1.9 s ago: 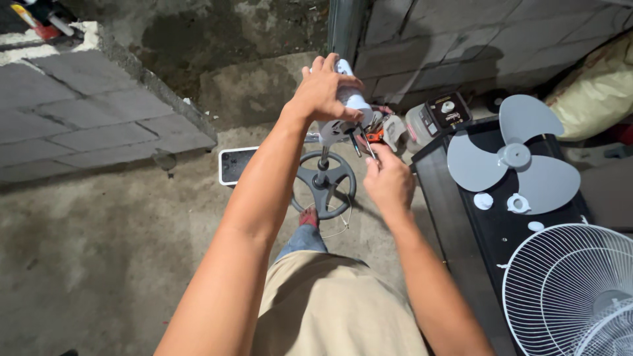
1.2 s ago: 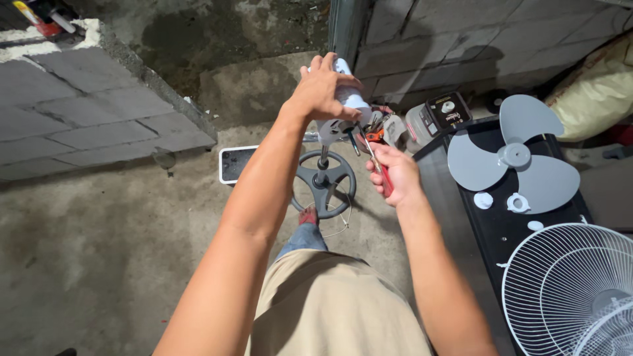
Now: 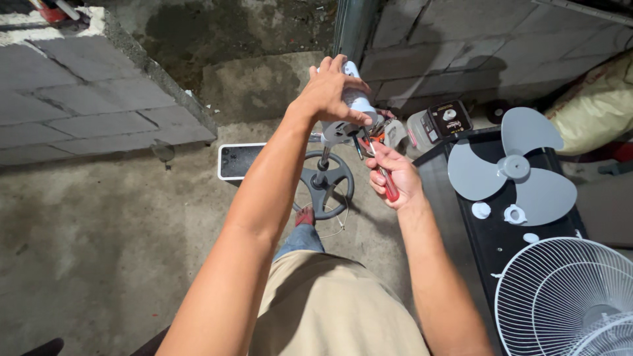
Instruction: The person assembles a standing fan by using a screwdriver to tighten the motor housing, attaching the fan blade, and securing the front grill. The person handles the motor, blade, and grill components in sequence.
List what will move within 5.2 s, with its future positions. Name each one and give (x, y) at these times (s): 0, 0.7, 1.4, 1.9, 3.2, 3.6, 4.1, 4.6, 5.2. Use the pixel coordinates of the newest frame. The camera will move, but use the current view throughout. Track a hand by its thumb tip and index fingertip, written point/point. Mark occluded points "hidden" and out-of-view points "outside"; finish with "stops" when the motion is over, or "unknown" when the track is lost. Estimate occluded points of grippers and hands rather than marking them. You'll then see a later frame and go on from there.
pale blue fan motor housing on stand: (354, 101) (343, 91) (339, 89) (342, 89) (347, 92) stops
red-handled screwdriver: (381, 166) (374, 86) (367, 78) (367, 85) (346, 163) (344, 162) (345, 161) (343, 162) (371, 159)
left hand: (364, 130)/(366, 93) (327, 136)/(344, 56) (324, 140)/(343, 63) (325, 138)/(341, 64) (331, 133)/(352, 77) (331, 133)/(352, 75) (329, 134)/(351, 76) (328, 134)/(351, 78) (332, 142)/(353, 79)
right hand: (380, 153)/(372, 145) (367, 125)/(366, 57) (365, 122)/(357, 57) (361, 128)/(360, 62) (342, 174)/(340, 169) (341, 173)/(340, 167) (342, 174)/(342, 172) (343, 166)/(339, 173) (370, 171)/(365, 173)

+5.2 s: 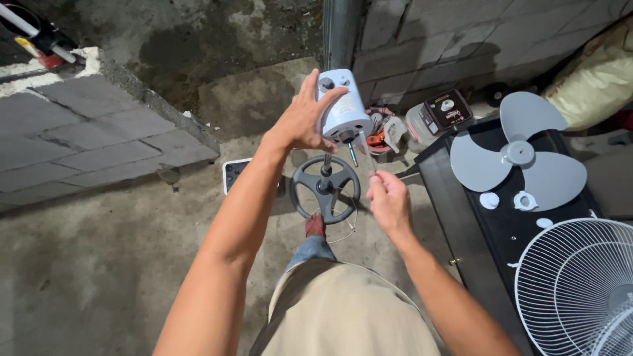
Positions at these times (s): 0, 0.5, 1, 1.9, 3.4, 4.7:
red-handled screwdriver: (372, 166) (375, 167) (377, 167) (376, 167) (378, 175) (521, 200)
left hand: (331, 154)/(344, 90) (349, 136)/(357, 89) (347, 135)/(355, 90) (348, 134)/(356, 89) (348, 135)/(355, 87) (441, 212)/(451, 200)
right hand: (372, 179)/(367, 181) (373, 174)/(371, 172) (376, 173)/(373, 173) (374, 173)/(370, 174) (375, 168)/(368, 168) (502, 211)/(511, 211)

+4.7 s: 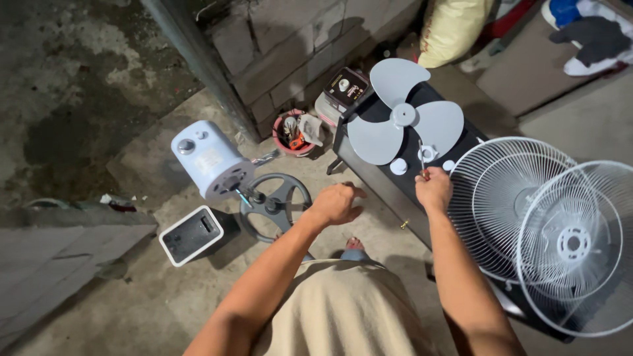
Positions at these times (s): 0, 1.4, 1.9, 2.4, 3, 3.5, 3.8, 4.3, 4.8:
small white locking knob with bolt: (449, 165) hidden (448, 167) hidden hidden hidden (383, 200) (320, 241) (276, 235)
left hand: (359, 210)/(364, 195) (381, 214)/(381, 201) (384, 217)/(384, 204) (384, 216)/(384, 204) (383, 219)/(381, 207) (377, 212)/(378, 208) (367, 198)/(369, 206) (313, 230)/(319, 228) (262, 237)/(269, 238)
right hand: (417, 178)/(424, 174) (433, 169)/(441, 160) (445, 172)/(449, 162) (440, 187)/(439, 182) (431, 190)/(435, 189) (423, 188)/(426, 187) (372, 199)/(373, 194) (317, 238)/(314, 233) (274, 235)/(270, 227)

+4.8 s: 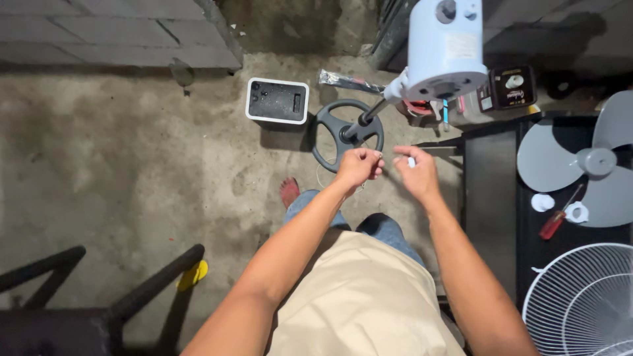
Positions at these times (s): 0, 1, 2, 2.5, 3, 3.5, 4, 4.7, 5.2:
pale blue fan motor housing on stand: (446, 47) (446, 47) (446, 47) (413, 94) (413, 97) (420, 97) (421, 91) (410, 85) (411, 82)
small white locking knob with bolt: (411, 162) (399, 125) (405, 119) (403, 106) (405, 101) (410, 100) (407, 99) stops
left hand: (378, 153)/(381, 159) (370, 80)/(375, 82) (385, 106)/(391, 106) (384, 100)/(388, 98) (383, 97)/(387, 92) (382, 96)/(388, 92) (382, 96)/(387, 91) (379, 97)/(376, 87) (379, 96)/(378, 86)
right hand: (397, 160)/(396, 150) (388, 120)/(398, 111) (400, 117)/(408, 112) (397, 108)/(409, 101) (398, 104)/(410, 97) stops

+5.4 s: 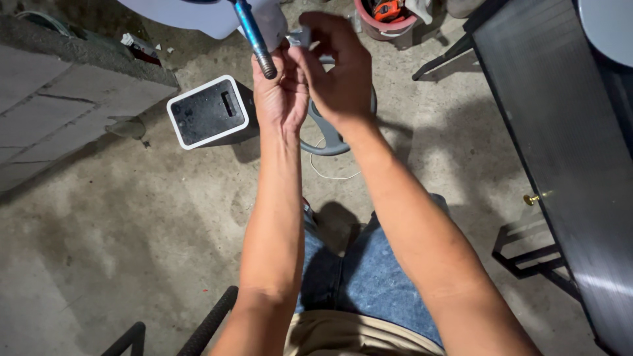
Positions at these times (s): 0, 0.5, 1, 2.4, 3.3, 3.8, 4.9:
pale blue fan motor housing on stand: (208, 14) (223, 18) (211, 19) outside (245, 9) (266, 17) (245, 20)
small white locking knob with bolt: (303, 38) (297, 29) (300, 29) (320, 59) (326, 63) (335, 61) (341, 78)
left hand: (272, 56)/(267, 45) (289, 60)/(271, 47) (277, 61)/(268, 39) (242, 25)/(294, 35) (260, 36)/(291, 51) (274, 59)/(302, 60) (263, 46)/(306, 47)
right hand: (297, 50)/(308, 19) (272, 52)/(281, 24) (273, 41)/(284, 16) (282, 62)/(304, 16) (318, 75)/(324, 32) (323, 73)/(335, 41) (331, 86)/(347, 64)

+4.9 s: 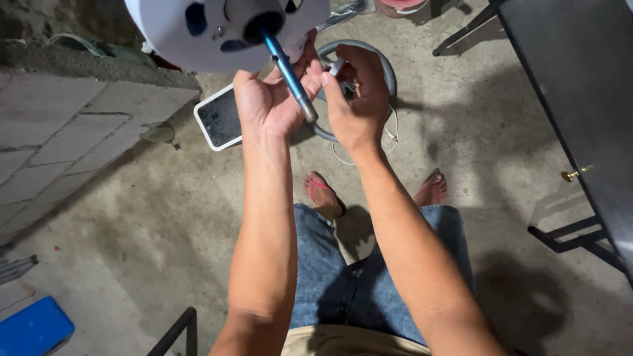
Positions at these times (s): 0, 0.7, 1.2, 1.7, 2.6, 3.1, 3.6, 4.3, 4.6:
pale blue fan motor housing on stand: (228, 28) (205, 30) (207, 33) (172, 36) (173, 32) (142, 31) (119, 9) outside (125, 9)
small white locking knob with bolt: (336, 67) (332, 76) (332, 84) (333, 83) (336, 85) (335, 86) (324, 47) (327, 43) (322, 48)
left hand: (255, 47)/(298, 41) (253, 60)/(274, 65) (258, 69)/(283, 56) (245, 67)/(268, 59) (277, 66)/(281, 56) (273, 66)/(259, 49) (265, 53)/(265, 37) (268, 43)/(275, 43) (268, 46)/(261, 25)
right hand: (327, 77)/(340, 52) (324, 87)/(337, 63) (322, 95)/(333, 69) (324, 91)/(336, 66) (328, 95)/(339, 71) (327, 96)/(339, 70) (304, 45)/(300, 26) (292, 46)/(285, 24) (288, 46)/(286, 33)

